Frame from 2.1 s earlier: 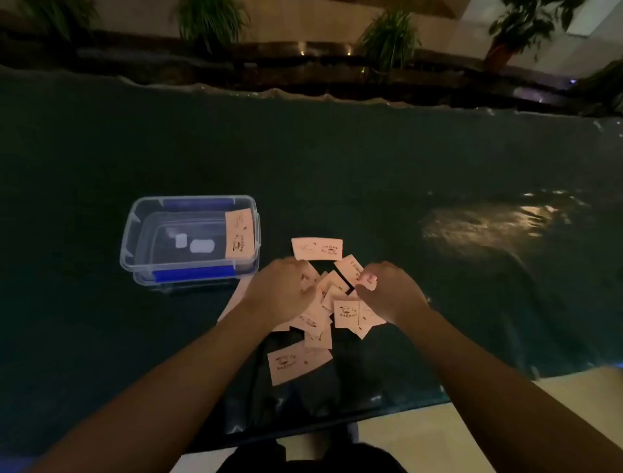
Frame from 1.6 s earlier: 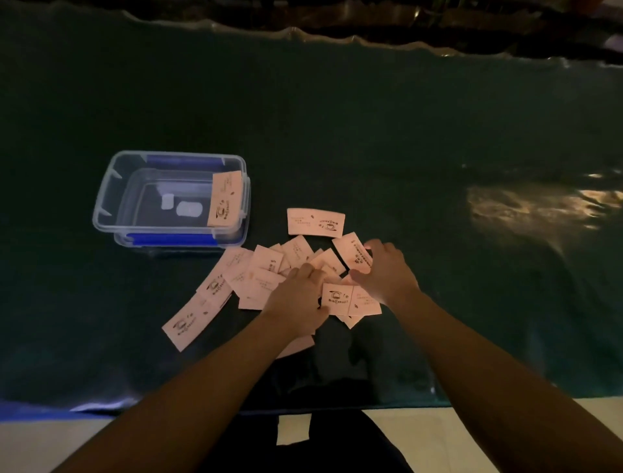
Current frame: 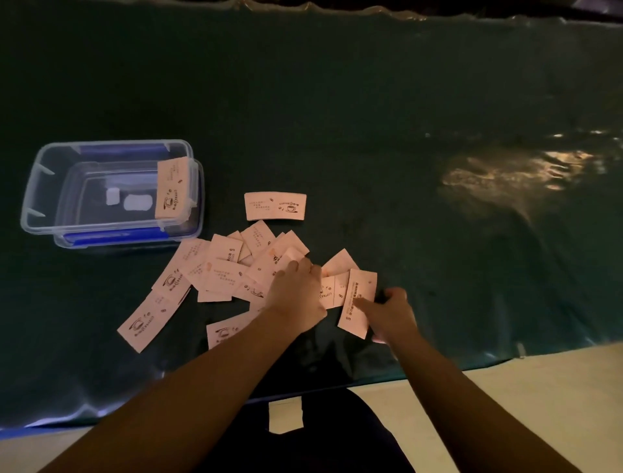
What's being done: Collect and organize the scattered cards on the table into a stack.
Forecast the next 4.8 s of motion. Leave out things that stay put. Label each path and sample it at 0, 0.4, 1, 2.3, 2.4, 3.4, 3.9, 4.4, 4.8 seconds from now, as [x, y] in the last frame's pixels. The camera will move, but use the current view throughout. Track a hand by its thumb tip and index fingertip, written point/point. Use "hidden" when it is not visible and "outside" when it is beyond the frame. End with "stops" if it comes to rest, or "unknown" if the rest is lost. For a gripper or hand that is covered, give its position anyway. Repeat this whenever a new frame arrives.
stack of pink cards: [354, 300] [352, 286] [359, 291] [320, 259] [317, 257] [298, 267] [322, 267] [303, 254] [304, 261]
left hand: [326, 305]/[316, 265] [346, 323]/[331, 285] [342, 309]/[316, 271] [280, 280]/[255, 252] [279, 279]/[254, 252] [265, 275]/[257, 235] [264, 268]/[253, 248] [285, 273]/[287, 267] [294, 292]/[299, 272]
right hand: [355, 301]/[379, 292] [340, 288]/[373, 292] [343, 296]/[380, 281] [302, 252]/[336, 242] [298, 261]/[338, 240] [293, 267]/[296, 253] [315, 256]/[317, 252] [298, 239]/[302, 239] [303, 246]/[314, 245]

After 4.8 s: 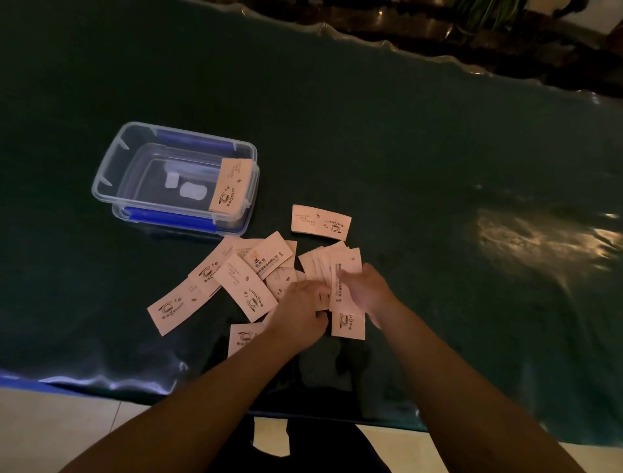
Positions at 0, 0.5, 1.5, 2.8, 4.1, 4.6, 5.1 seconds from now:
stack of pink cards: [339, 283] [348, 295] [338, 294] [329, 298] [292, 281] [311, 306] [318, 296]
left hand: [323, 312]/[332, 293] [307, 301]/[310, 287] [249, 279]/[241, 242] [314, 300]/[319, 261] [275, 294]/[265, 278] [285, 300]/[280, 284] [294, 286]/[295, 293]
right hand: [339, 268]/[348, 269] [342, 284]/[346, 283] [333, 280]/[336, 275] [323, 286]/[322, 271] [287, 266]/[303, 256] [320, 290]/[319, 287] [323, 287]/[320, 281]

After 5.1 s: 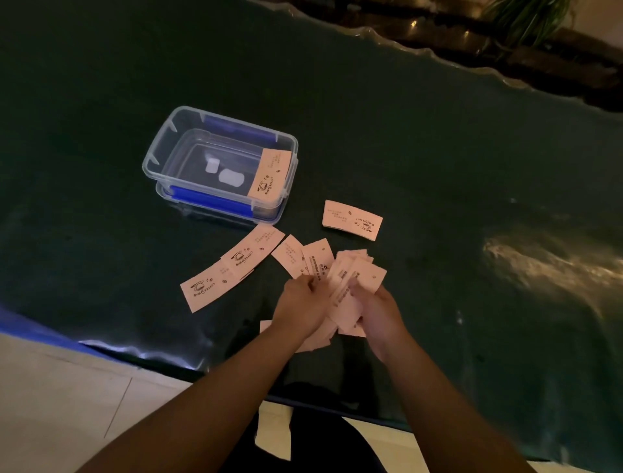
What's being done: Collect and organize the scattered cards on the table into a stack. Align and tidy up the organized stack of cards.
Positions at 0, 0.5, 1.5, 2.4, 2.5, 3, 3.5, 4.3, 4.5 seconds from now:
stack of pink cards: [346, 291] [331, 288] [320, 296] [293, 338] [291, 337] [289, 325] [292, 306] [293, 284] [303, 278]
left hand: [324, 278]/[322, 285] [312, 271]/[280, 263] [315, 262]/[313, 272] [256, 268]/[235, 238] [251, 269]/[237, 245] [216, 287]/[210, 263] [233, 288]/[233, 278] [306, 247]/[306, 269] [315, 258]/[315, 258]
right hand: [352, 281]/[348, 275] [336, 272]/[348, 269] [315, 276]/[330, 271] [300, 324]/[307, 325] [299, 320]/[306, 323] [299, 303]/[309, 312] [294, 291]/[311, 288] [297, 254]/[301, 247] [315, 256]/[306, 248]

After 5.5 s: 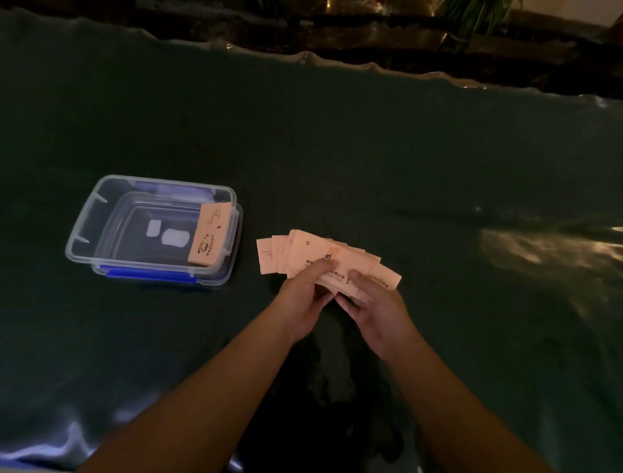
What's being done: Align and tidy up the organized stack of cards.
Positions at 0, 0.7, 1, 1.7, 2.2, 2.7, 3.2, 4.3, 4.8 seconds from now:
stack of pink cards: [329, 263] [322, 257] [321, 258] [314, 257] [313, 274] [287, 273] [301, 261] [304, 277] [304, 279]
left hand: [336, 265]/[332, 256] [303, 247]/[276, 272] [309, 244]/[262, 244] [302, 245]/[292, 250] [295, 296]/[266, 236] [309, 287]/[288, 259] [310, 287]/[299, 233] [324, 318]/[291, 241] [322, 313]/[304, 258]
right hand: [349, 277]/[349, 264] [337, 257]/[345, 255] [335, 259]/[343, 254] [325, 254]/[327, 251] [331, 286]/[326, 270] [302, 300]/[300, 278] [303, 299]/[309, 233] [302, 281]/[325, 242] [304, 267]/[308, 256]

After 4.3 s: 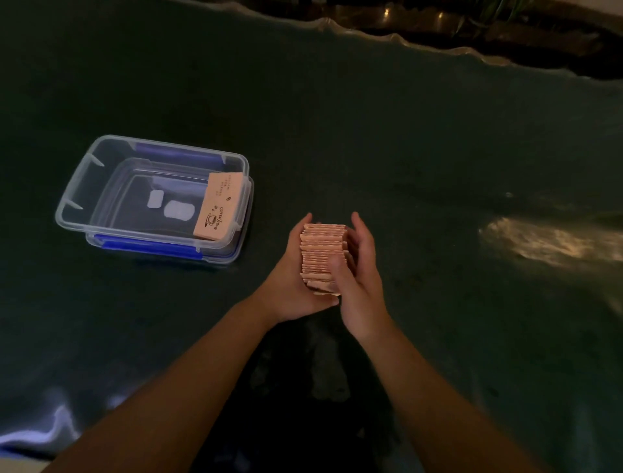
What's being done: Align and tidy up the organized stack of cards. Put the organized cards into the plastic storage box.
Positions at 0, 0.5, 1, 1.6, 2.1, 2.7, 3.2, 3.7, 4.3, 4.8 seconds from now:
stack of pink cards: [323, 256] [323, 258] [315, 268] [327, 267] [324, 277] [325, 276] [327, 274] [325, 273] [321, 276] [317, 261]
left hand: [343, 302]/[308, 217] [341, 297]/[321, 236] [330, 306]/[318, 250] [314, 300]/[307, 240] [313, 310]/[294, 232] [309, 305]/[306, 235] [310, 304]/[302, 226] [308, 304]/[303, 237] [304, 312]/[301, 240] [306, 286]/[294, 226]
right hand: [323, 258]/[348, 217] [325, 243]/[328, 233] [329, 259]/[335, 244] [333, 307]/[358, 249] [330, 313]/[367, 242] [334, 309]/[359, 244] [332, 306]/[359, 244] [331, 302]/[354, 240] [333, 313]/[344, 253] [329, 321]/[335, 247]

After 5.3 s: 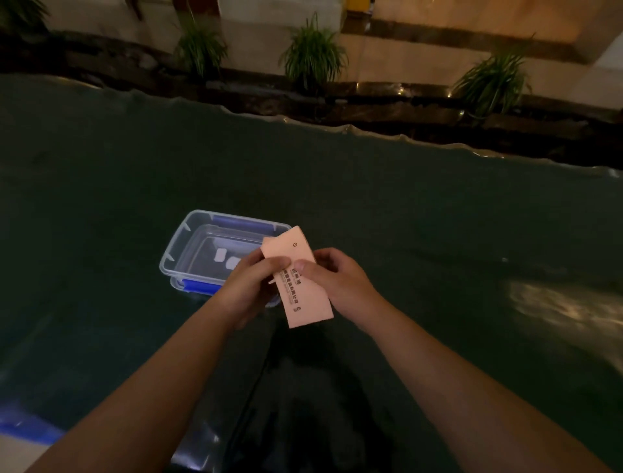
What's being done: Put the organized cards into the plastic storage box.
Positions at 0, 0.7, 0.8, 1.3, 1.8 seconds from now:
stack of pink cards: [297, 277] [222, 234] [227, 237] [235, 251] [232, 250]
left hand: [282, 264]/[288, 254] [219, 226]/[223, 226] [225, 227]/[230, 231] [235, 235]/[239, 243] [232, 238]/[233, 248]
right hand: [292, 261]/[301, 256] [226, 221]/[223, 229] [232, 227]/[228, 233] [236, 240]/[234, 249] [230, 244]/[234, 249]

